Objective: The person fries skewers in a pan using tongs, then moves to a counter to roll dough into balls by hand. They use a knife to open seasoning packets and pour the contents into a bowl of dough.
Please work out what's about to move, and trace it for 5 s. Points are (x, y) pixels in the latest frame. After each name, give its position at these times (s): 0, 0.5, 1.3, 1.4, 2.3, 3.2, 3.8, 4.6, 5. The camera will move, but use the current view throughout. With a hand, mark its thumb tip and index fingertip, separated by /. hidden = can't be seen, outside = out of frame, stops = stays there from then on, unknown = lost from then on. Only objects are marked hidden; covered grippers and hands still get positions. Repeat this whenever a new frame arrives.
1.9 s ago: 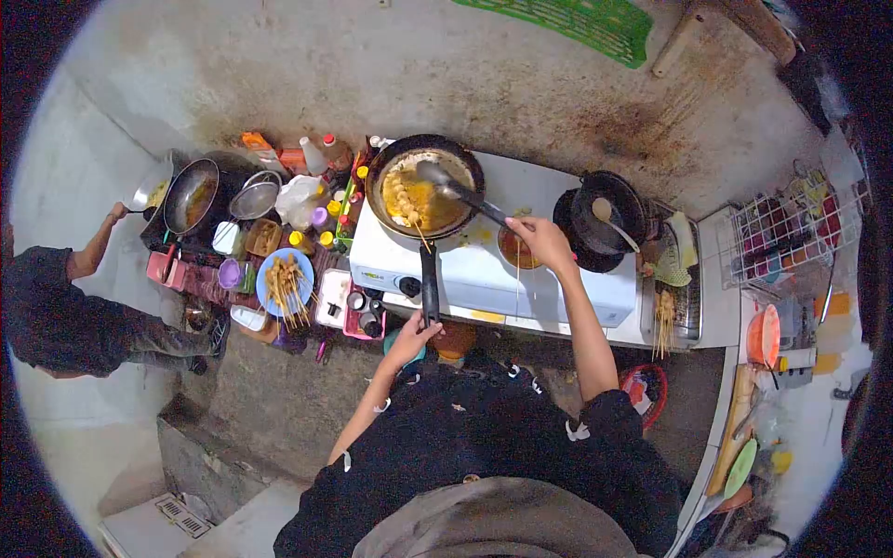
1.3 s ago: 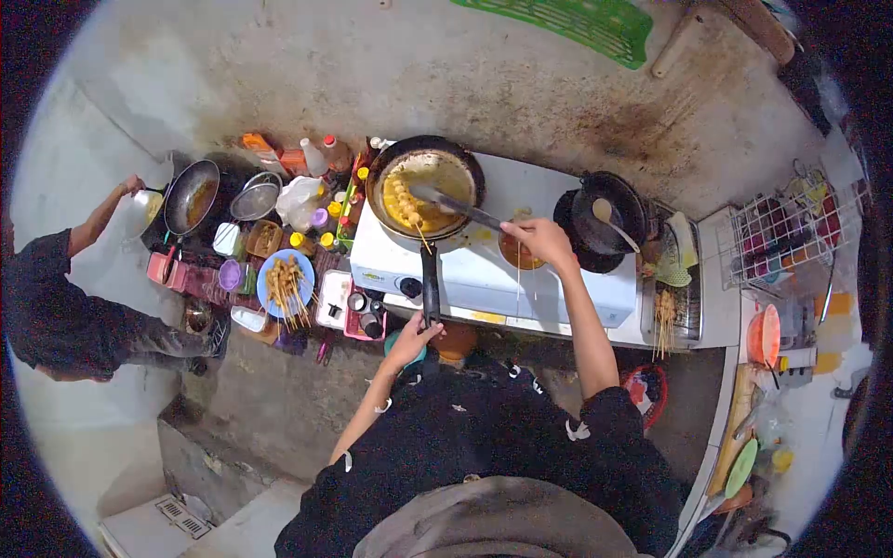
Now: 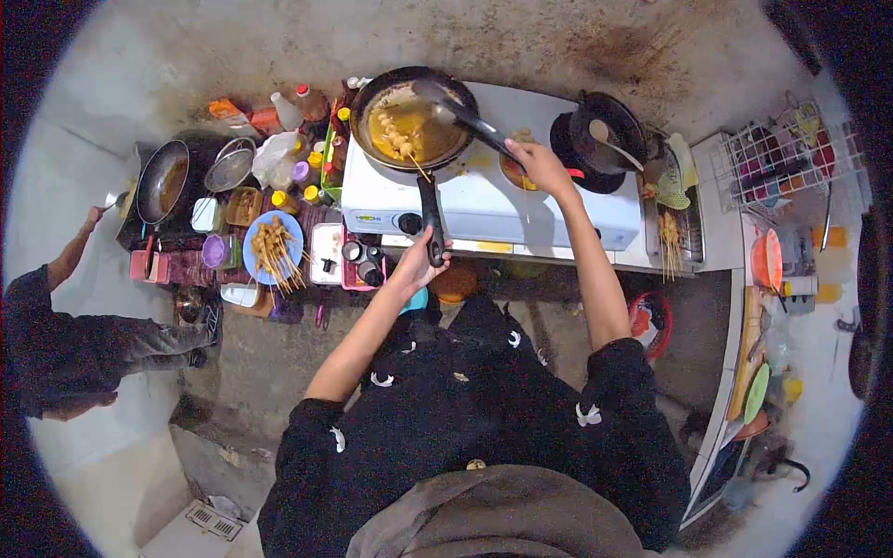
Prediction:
black tongs: (470, 123) (469, 127) (429, 127) (430, 125) (469, 129) (463, 130) (454, 133) (438, 132) (445, 125)
skewer of dough balls: (399, 141) (399, 141) (399, 143) (400, 141) (414, 138) (414, 138) (412, 138) (405, 129) (411, 123)
right hand: (505, 151)/(513, 162) (499, 147)/(509, 168) (451, 149)/(467, 134) (450, 144)/(466, 132) (495, 152)/(522, 163) (504, 156)/(514, 170) (475, 154)/(496, 143) (460, 156)/(481, 141) (473, 143)/(489, 140)

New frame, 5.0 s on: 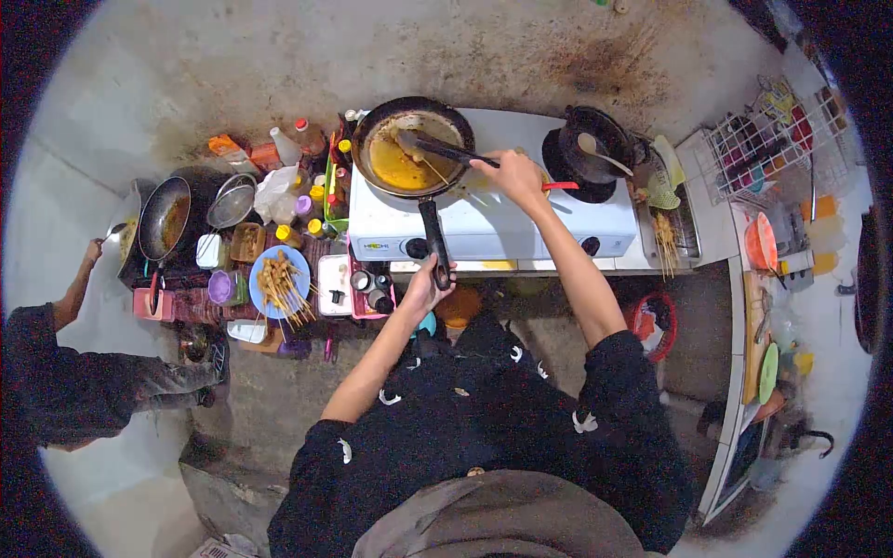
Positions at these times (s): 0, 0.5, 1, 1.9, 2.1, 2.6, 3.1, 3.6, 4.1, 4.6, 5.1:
black tongs: (446, 149) (455, 145) (450, 142) (460, 141) (452, 132) (457, 134) (450, 132) (449, 127) (446, 124) (443, 123) (456, 126)
right hand: (475, 165)/(488, 160) (485, 155)/(498, 159) (473, 162)/(493, 155) (486, 157)/(499, 152) (475, 153)/(491, 144) (477, 153)/(490, 147) (474, 152)/(486, 143) (470, 147)/(483, 138) (464, 141)/(478, 131) (456, 137)/(470, 127) (476, 142)/(495, 139)

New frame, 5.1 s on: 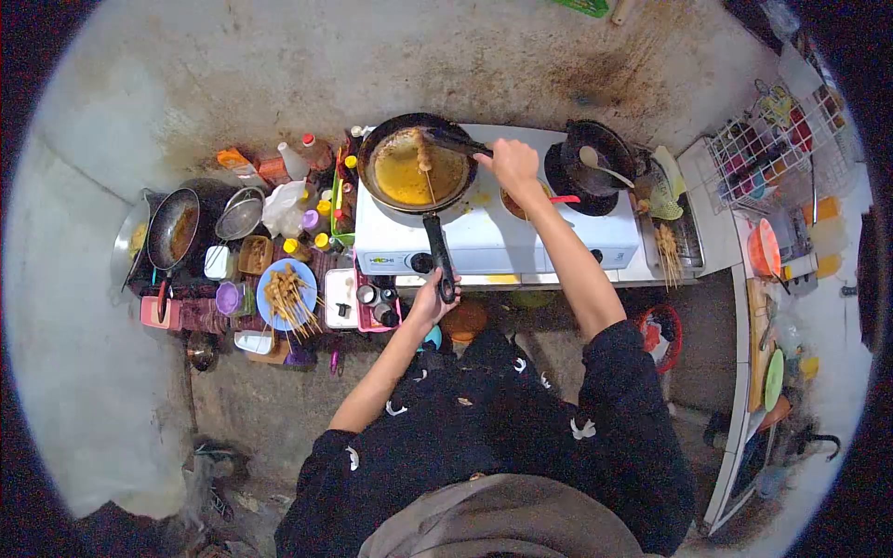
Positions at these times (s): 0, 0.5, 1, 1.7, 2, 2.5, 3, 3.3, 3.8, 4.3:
black tongs: (458, 142) (462, 162) (441, 122) (445, 121) (436, 126) (434, 133) (433, 146) (465, 133) (458, 136) (448, 154)
skewer of dough balls: (424, 156) (420, 156) (411, 156) (412, 156) (419, 161) (421, 163) (419, 164) (424, 162) (427, 155) (423, 174)
right hand: (478, 158)/(496, 155) (482, 173)/(502, 163) (459, 131)/(478, 124) (460, 126)/(478, 113) (447, 129)/(462, 114) (465, 139)/(482, 123) (459, 156)/(464, 139) (495, 138)/(500, 118) (479, 136)/(488, 122) (477, 140)/(491, 133)

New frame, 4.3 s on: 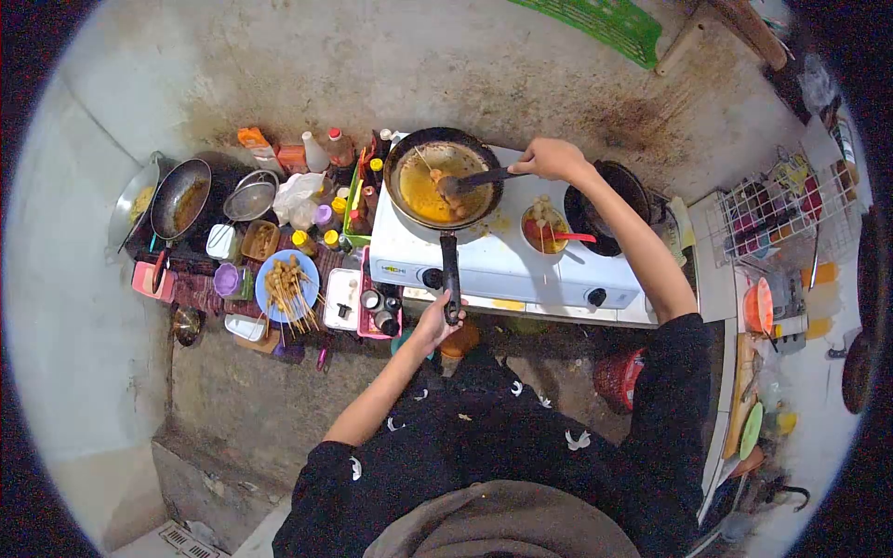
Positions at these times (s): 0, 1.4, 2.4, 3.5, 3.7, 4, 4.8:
black tongs: (483, 179) (500, 204) (645, 208) (614, 214) stops
left hand: (446, 287)/(463, 298) (446, 291)/(461, 298) (519, 311)/(521, 296) (614, 361)/(613, 343) (641, 393)/(643, 380) (671, 424)/(673, 417) (751, 420)/(755, 409)
right hand: (515, 171)/(528, 165) (530, 220)/(541, 211) (638, 248)/(663, 242) (636, 352)/(636, 345) (644, 377)/(643, 366) (669, 415)/(672, 407) (766, 416)/(768, 406)

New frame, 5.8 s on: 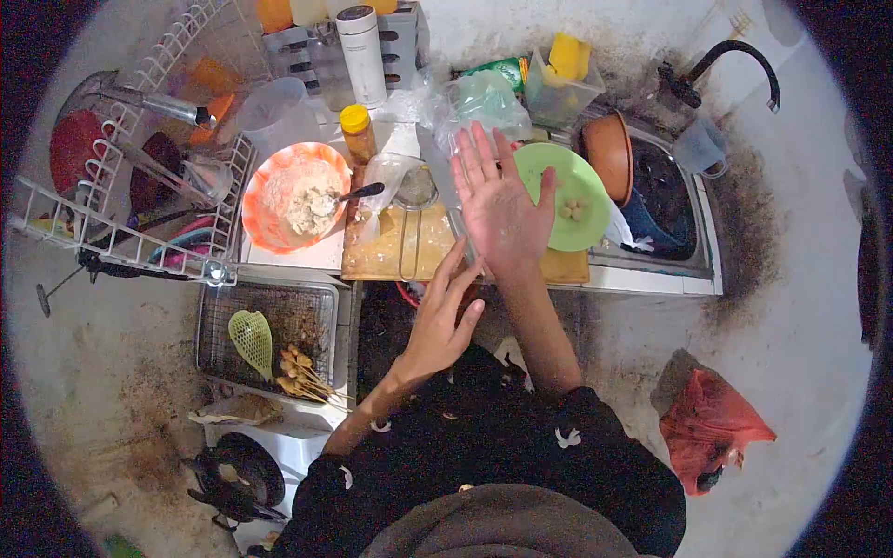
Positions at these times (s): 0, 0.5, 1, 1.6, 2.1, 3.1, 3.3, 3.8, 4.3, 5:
large steel knife: (438, 174) (438, 174) (438, 174) (438, 174) (442, 184) (602, 137) (600, 132) (499, 127) (490, 136) (530, 137)
clear plastic bag: (477, 106) (477, 106) (477, 106) (477, 106) (477, 106) (463, 100) (430, 43) (377, 46) (414, 82) (437, 91)
left hand: (482, 300)/(475, 253) (500, 253)/(501, 244) (503, 249)/(510, 242) (461, 247)/(466, 245) (431, 259)/(416, 224) (484, 139)/(478, 112) (450, 77)/(428, 48) (440, 106)/(402, 71) (460, 129)/(454, 108) (500, 140)/(496, 140)
right hand: (556, 167)/(502, 126) (553, 166)/(490, 129) (561, 163)/(503, 125) (540, 165)/(506, 143) (463, 244)/(472, 207) (643, 203)/(629, 187) (644, 192)/(638, 173) (560, 136)/(552, 119) (538, 130)/(533, 124) (523, 152)/(526, 142)

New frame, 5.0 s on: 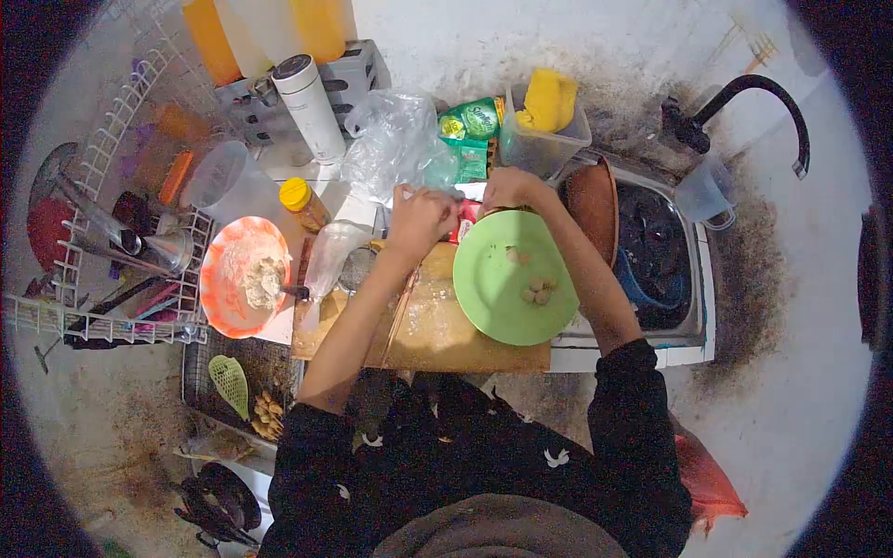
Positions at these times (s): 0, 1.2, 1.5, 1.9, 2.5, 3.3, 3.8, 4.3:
red Royco seasoning packet: (470, 213) (457, 188) (435, 240) (425, 275) (405, 300) (216, 263) (216, 267) (221, 250)
red Royco seasoning packet: hidden (393, 200) (389, 242) (402, 301) (367, 294) (205, 312) (195, 307) (188, 273)
left hand: (454, 215)/(450, 214) (382, 216)/(376, 199) (412, 252)/(412, 239) (403, 283)/(402, 279) (388, 300)/(390, 296) (205, 296)/(201, 290) (199, 300)/(196, 292) (205, 278)/(187, 262)
right hand: (487, 220)/(495, 204) (484, 192)/(480, 178) (446, 247)/(441, 234) (435, 277)/(435, 259) (427, 305)/(430, 285) (220, 261)/(219, 239) (218, 265)/(218, 242) (223, 268)/(232, 254)

